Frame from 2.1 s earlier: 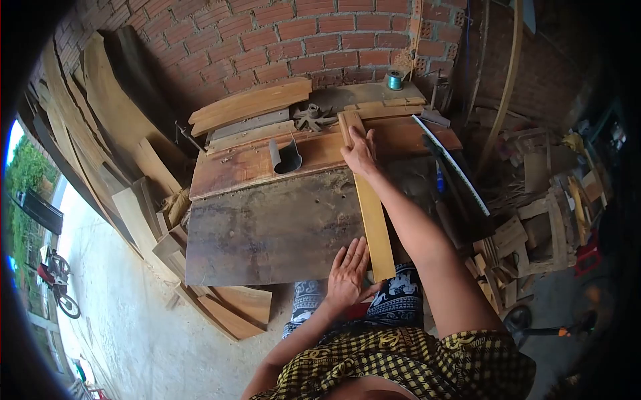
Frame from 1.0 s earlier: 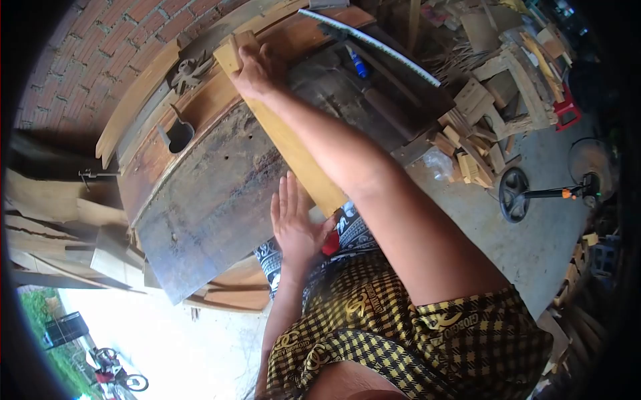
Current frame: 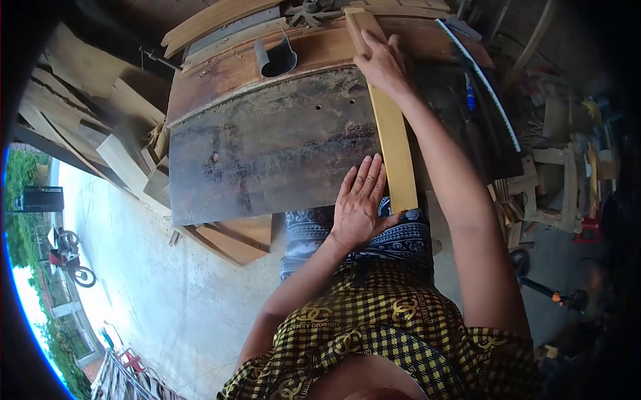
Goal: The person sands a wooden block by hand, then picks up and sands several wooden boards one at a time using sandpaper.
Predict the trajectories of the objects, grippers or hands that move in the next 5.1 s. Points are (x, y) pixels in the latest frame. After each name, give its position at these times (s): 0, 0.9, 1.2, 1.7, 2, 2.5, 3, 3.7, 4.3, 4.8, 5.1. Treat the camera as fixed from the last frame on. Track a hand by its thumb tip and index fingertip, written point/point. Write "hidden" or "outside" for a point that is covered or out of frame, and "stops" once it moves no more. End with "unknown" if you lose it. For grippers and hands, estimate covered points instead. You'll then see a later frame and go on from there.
reddish wooden sanding block: (369, 38) (364, 29) (402, 164) (362, 26) (376, 92) (369, 39) (380, 87) (411, 31) (413, 37) stops
left hand: (402, 211)/(382, 164) (398, 217)/(382, 166) (399, 214)/(383, 164) (399, 214)/(379, 162) (399, 217)/(384, 166) (395, 212)/(381, 163) (395, 216)/(380, 167) (397, 214)/(384, 165) (400, 211)/(389, 166) (413, 217)/(411, 171) (409, 210)/(416, 171)
right hand: (360, 55)/(368, 29) (353, 44)/(360, 19) (398, 200)/(402, 157) (347, 28)/(354, 7) (376, 120)/(373, 82) (359, 55)/(367, 30) (377, 113)/(377, 76) (406, 40)/(412, 28) (546, 229)/(546, 218) (497, 216)/(496, 205) (439, 209)/(436, 198)

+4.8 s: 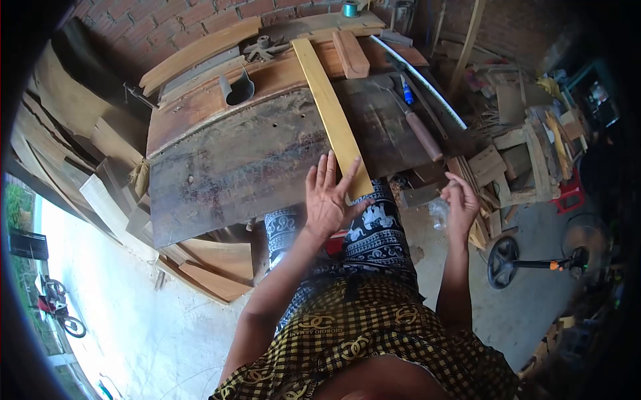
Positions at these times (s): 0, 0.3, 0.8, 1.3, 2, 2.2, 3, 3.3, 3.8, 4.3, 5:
long yellow wooden board: (332, 115) (332, 115) (332, 115) (332, 115) (332, 115) (332, 115) (332, 115) (332, 115) (332, 115) (332, 115) (309, 112)
shorter yellow wooden board: hidden hidden hidden (478, 215) (478, 215) (477, 215) (502, 207) (527, 144) (381, 132) (285, 201) (214, 219)
left hand: (370, 201)/(357, 157) (366, 197)/(362, 157) (356, 195)/(359, 155) (438, 183)/(455, 147) (413, 175)/(426, 144) (416, 170)/(428, 141) (421, 181)/(426, 142) (444, 173)/(437, 128) (340, 108)/(384, 99) (274, 182)/(280, 166) (209, 212)/(214, 194)
right hand: (452, 182)/(448, 173) (389, 183)/(383, 174) (399, 227)/(396, 219) (441, 226)/(441, 219) (465, 202)/(461, 201) (467, 200)/(464, 200) (480, 222)/(480, 215) (510, 203)/(507, 183) (399, 223)/(423, 184) (332, 228)/(326, 214) (325, 171)/(326, 145)

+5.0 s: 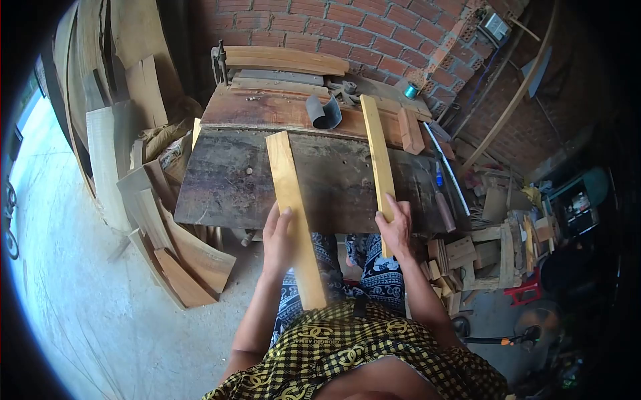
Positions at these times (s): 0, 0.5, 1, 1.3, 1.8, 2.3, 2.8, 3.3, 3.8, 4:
long yellow wooden board: (380, 165) (332, 149) (332, 156) (332, 156) (332, 156) (332, 156) (332, 156) (319, 151) (319, 157) (319, 157)
shorter yellow wooden board: (295, 218) (303, 181) (356, 165) (386, 162) (389, 149) stops
curled dark sandpaper sheet: (324, 112) (324, 112) (324, 112) (324, 112) (324, 112) (324, 112) (362, 113) (386, 169) stops
left hand: (287, 210)/(289, 196) (298, 179)/(296, 168) (353, 165)/(341, 152) (390, 191)/(376, 164) (396, 204)/(386, 179) (391, 198)/(385, 175) (386, 205)/(382, 179) (332, 205)/(334, 183) (378, 190)/(379, 172) (378, 193)/(378, 174)
right hand: (379, 215)/(388, 195) (334, 196)/(341, 172) (365, 189)/(368, 171) (391, 166)/(393, 156) (382, 159)/(389, 145) (352, 140)/(354, 125) (381, 131)/(382, 120) (400, 183)/(401, 173) (396, 187)/(398, 171) (387, 187)/(392, 170)

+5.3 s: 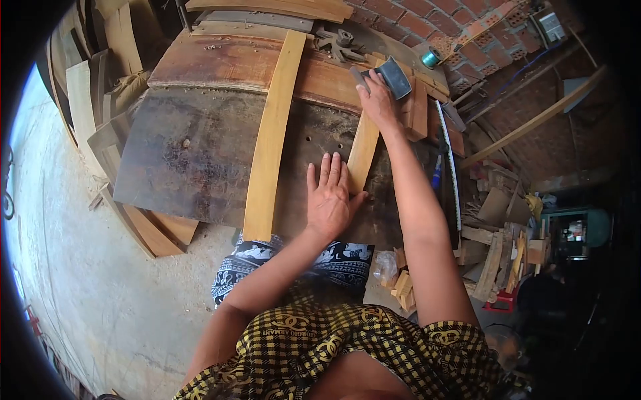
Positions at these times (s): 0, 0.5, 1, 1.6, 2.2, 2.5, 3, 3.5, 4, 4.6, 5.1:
shorter yellow wooden board: (366, 138) (366, 138) (366, 138) (372, 96) (386, 102) (383, 117) (376, 125) (362, 138) (366, 146) (355, 162) (344, 180)
curled dark sandpaper sheet: (384, 80) (373, 146) (382, 80) (391, 80) (385, 126) (391, 134) (384, 150) (395, 163) (392, 142) (368, 158) (368, 130)
left hand: (362, 194)/(341, 162) (359, 193)/(343, 162) (363, 195)/(341, 162) (355, 190)/(344, 167) (351, 176)/(353, 154) (361, 108)/(366, 91) (369, 99)/(373, 79) (360, 67)/(359, 71) (300, 164)/(310, 163) (305, 180)/(328, 184) (310, 189)/(335, 192)
right hand: (358, 85)/(363, 73) (354, 165)/(358, 148) (357, 91)/(361, 80) (372, 90)/(373, 78) (362, 147)/(368, 125) (366, 160)/(370, 138) (363, 177)/(367, 158) (375, 192)/(376, 170) (374, 167)/(374, 147) (350, 187)/(344, 171) (350, 159)/(347, 145)

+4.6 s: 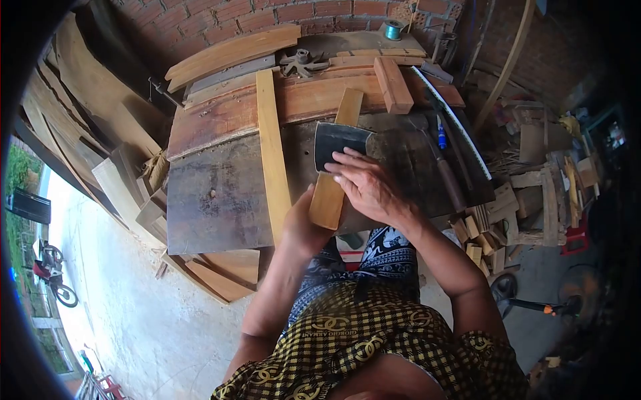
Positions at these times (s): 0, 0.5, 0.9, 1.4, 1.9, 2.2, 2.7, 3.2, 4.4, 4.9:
shorter yellow wooden board: (338, 155) (333, 174) (332, 186) (329, 181) (321, 185) (325, 183) (325, 182) (277, 196) (254, 200) (266, 187)
curled dark sandpaper sheet: (342, 147) (339, 124) (317, 175) (342, 126) (328, 151) (354, 113) (362, 114) (340, 115) (304, 123) (329, 113)
left hand: (306, 187)/(327, 183) (312, 192)/(335, 188) (280, 205)/(305, 203) (285, 213)/(306, 210) (274, 219)/(296, 216) (272, 221)/(295, 217) (272, 229)/(294, 224) (225, 228)/(263, 207) (210, 230)/(233, 204) (212, 234)/(234, 206)
right hand: (340, 177)/(330, 166) (337, 155)/(331, 144) (335, 203)/(317, 191) (353, 153)/(345, 143) (340, 177)/(334, 166) (350, 141)/(348, 132) (354, 133)/(352, 124) (331, 142)/(330, 135) (310, 153)/(308, 144) (330, 129)/(331, 126)

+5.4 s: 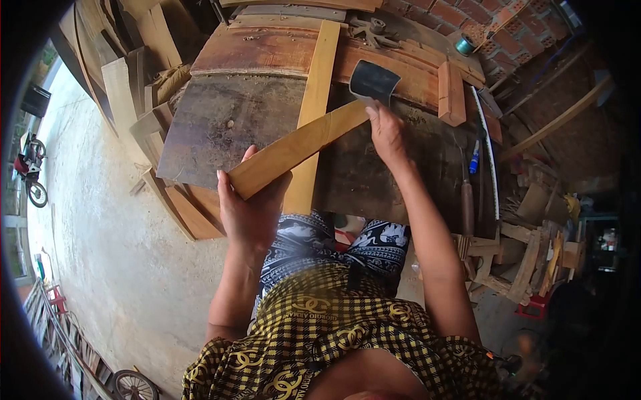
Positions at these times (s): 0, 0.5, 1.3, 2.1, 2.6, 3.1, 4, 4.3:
shorter yellow wooden board: (302, 143) (307, 135) (296, 147) (315, 137) (319, 136) (342, 141) (352, 141) (355, 148)
curled dark sandpaper sheet: (374, 83) (289, 148) (353, 90) (306, 134) (286, 173) (304, 149) (404, 116) (420, 119)
left hand: (221, 170)/(257, 148) (216, 171)/(250, 147) (216, 170)/(257, 153) (223, 172)/(251, 164) (221, 163)/(246, 159) (249, 139)/(262, 146) (287, 148)/(295, 149) (292, 172)/(297, 161)
right hand: (370, 108)/(371, 105) (311, 173)/(311, 160) (356, 129)/(349, 113) (317, 163)/(296, 146) (302, 182)/(284, 167) (305, 168)/(294, 154) (386, 144)/(389, 128) (405, 141)/(406, 128)

